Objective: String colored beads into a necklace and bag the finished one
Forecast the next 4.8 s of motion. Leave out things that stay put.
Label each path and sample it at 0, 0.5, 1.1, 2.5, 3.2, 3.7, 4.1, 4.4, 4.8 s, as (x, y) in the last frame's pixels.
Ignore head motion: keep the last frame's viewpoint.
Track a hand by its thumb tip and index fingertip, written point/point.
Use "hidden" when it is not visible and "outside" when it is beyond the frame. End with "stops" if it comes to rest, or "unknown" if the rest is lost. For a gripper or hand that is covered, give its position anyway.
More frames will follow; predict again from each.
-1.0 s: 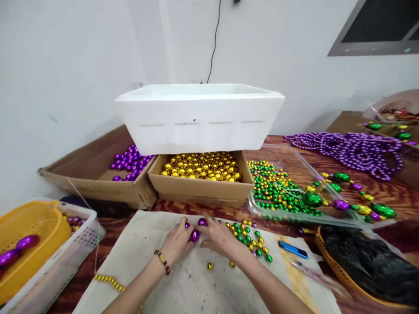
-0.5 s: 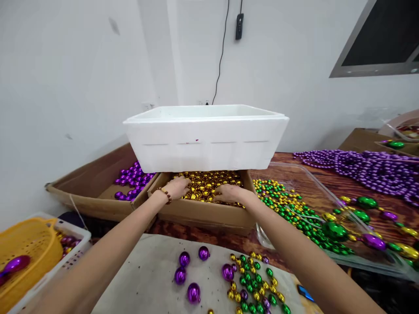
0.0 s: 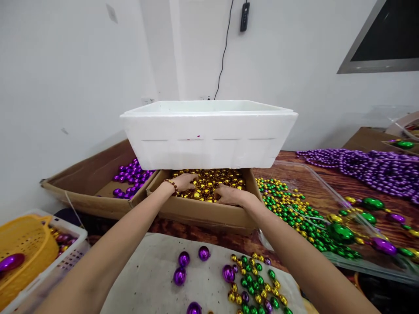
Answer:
white foam box: (208, 134) (208, 134) (208, 134) (210, 136) (206, 105) (215, 109) (219, 111) (220, 107) (218, 106)
handful of large gold beads: hidden hidden (192, 176) (165, 293) stops
handful of large gold beads: hidden hidden (217, 176) (206, 296) stops
left hand: (194, 188)/(198, 182) (203, 196)/(199, 188) (201, 188)/(200, 180) (140, 301)/(140, 270) (112, 172)/(116, 151) (163, 144)/(167, 128) (162, 141)/(167, 131) (164, 150)/(168, 134) (152, 154)/(168, 138)
right hand: (216, 205)/(216, 202) (217, 203)/(212, 197) (213, 183)/(214, 181) (199, 121)/(209, 101) (217, 161)/(217, 155) (220, 182)/(219, 178) (220, 183)/(219, 180) (221, 178)/(218, 173) (223, 178)/(217, 173)

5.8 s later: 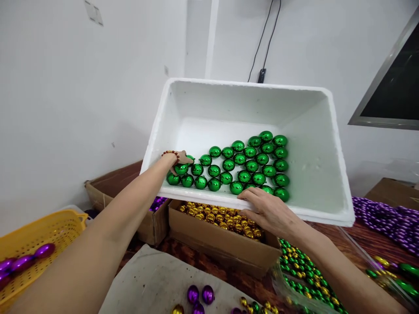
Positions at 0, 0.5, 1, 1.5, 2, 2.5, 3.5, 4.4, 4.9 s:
white foam box: (247, 149) (238, 176) stops
handful of large green beads: hidden (186, 165) (183, 160) (179, 153) (177, 169) (159, 263) (157, 267) stops
large green bead: hidden hidden hidden (205, 160) (225, 140) (211, 153) (272, 306) stops
right hand: (243, 208)/(239, 202) (210, 172)/(207, 168) (195, 177)/(196, 168) (199, 164)/(207, 158) (217, 142)/(226, 145) (196, 191)/(195, 179) outside outside outside

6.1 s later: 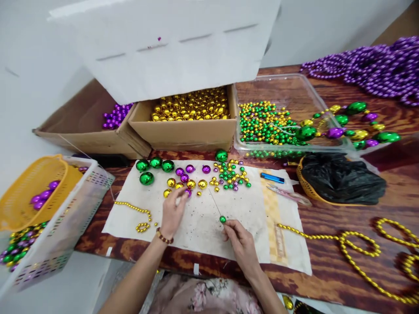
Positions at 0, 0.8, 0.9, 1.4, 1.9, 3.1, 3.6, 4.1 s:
large purple bead: (187, 193) (186, 193) (186, 192) (186, 188) (182, 187) (191, 199) (215, 218) (216, 217)
thin beading needle: (215, 205) (210, 207) (207, 207) (203, 208) (194, 209) (197, 213) (211, 205) (212, 203)
small green bead: (223, 220) (217, 222) (214, 221) (208, 222) (201, 223) (200, 220) (218, 226) (222, 228)
left hand: (189, 195)/(190, 190) (190, 197)/(189, 185) (189, 196)/(189, 183) (186, 194)/(185, 182) (179, 192)/(179, 178) (189, 205)/(189, 190) (195, 197)/(198, 192) (202, 195)/(200, 192)
right hand: (226, 226)/(223, 231) (222, 227)/(219, 233) (218, 227)/(216, 233) (211, 227)/(209, 231) (204, 228)/(201, 232) (202, 224)/(199, 228) (219, 229)/(215, 233) (226, 234)/(223, 238)

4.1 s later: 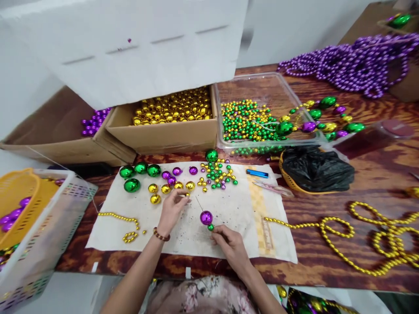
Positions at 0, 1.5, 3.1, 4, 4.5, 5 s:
large green bead: (211, 155) (211, 155) (211, 155) (215, 158) (198, 204) (163, 195)
large purple bead: (206, 217) (195, 235) hidden (132, 225) stops
thin beading needle: (200, 203) (214, 212) (318, 202) (237, 200) (207, 187) (190, 212)
small green bead: (211, 228) hidden hidden (126, 222) stops
small gold bead: (188, 194) hidden hidden hidden (137, 232) (137, 232)
left hand: (189, 196)/(188, 194) (208, 220)/(209, 226) (160, 191)/(163, 188) (218, 166)/(209, 146) (199, 214)/(196, 194) (159, 201)/(158, 184)
right hand: (215, 233)/(212, 237) (224, 201)/(222, 206) (295, 216)/(291, 205) (238, 220)/(231, 217) (206, 209)/(203, 205) (198, 228)/(196, 231)

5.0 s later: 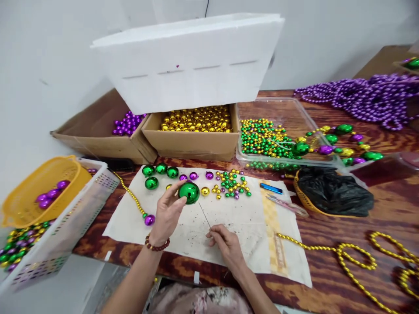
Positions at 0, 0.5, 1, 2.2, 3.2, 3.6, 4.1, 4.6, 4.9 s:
large green bead: (189, 193) (187, 192) (195, 199) (195, 198) (202, 206) (193, 198) (187, 196) (188, 198) (193, 205)
thin beading needle: (205, 215) (201, 216) (204, 220) (203, 221) (205, 225) (200, 222) stops
left hand: (187, 197)/(185, 182) (185, 196)/(183, 181) (193, 206)/(190, 188) (193, 205)/(189, 186) (201, 214)/(197, 194) (191, 203)/(186, 186) (184, 199)/(181, 182) (186, 201)/(183, 185) (193, 212)/(188, 193)
right hand: (212, 231)/(210, 235) (209, 232)/(207, 236) (208, 230)/(206, 235) (209, 233)/(206, 237) (207, 229)/(204, 234) (205, 236)/(203, 241) (203, 236)/(201, 242) (202, 235)/(199, 241) (200, 229)/(197, 234)

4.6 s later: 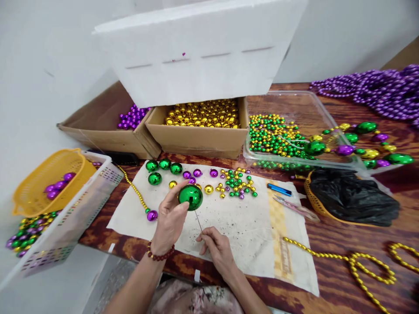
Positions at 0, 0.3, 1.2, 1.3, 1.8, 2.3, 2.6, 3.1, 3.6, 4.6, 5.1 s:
large green bead: (191, 197) (196, 205) (203, 210) (209, 213) (235, 235) (238, 232) (232, 228) (221, 229) (219, 222) (203, 228) (181, 225)
thin beading needle: (199, 222) (201, 223) (202, 194) (210, 197) (230, 214) (233, 211) (225, 204) (213, 205) (213, 204) (275, 228) hidden
small purple bead: hidden hidden hidden hidden hidden hidden (223, 189) (208, 191) (209, 200) hidden hidden
left hand: (188, 201)/(186, 183) (196, 212)/(191, 192) (205, 221)/(200, 197) (207, 220)/(206, 199) (228, 197)/(230, 193) (229, 189)/(230, 189) (223, 187)/(225, 187) (207, 188)/(210, 187) (212, 196)/(213, 191) (212, 234)/(216, 235) (175, 230)/(174, 231)
right hand: (204, 234)/(201, 240) (202, 228)/(199, 234) (205, 219)/(203, 225) (212, 221)/(209, 228) (240, 248)/(235, 254) (242, 246)/(237, 254) (238, 245)/(234, 252) (229, 247)/(226, 253) (228, 241)/(226, 238) (275, 226)/(274, 227) unknown

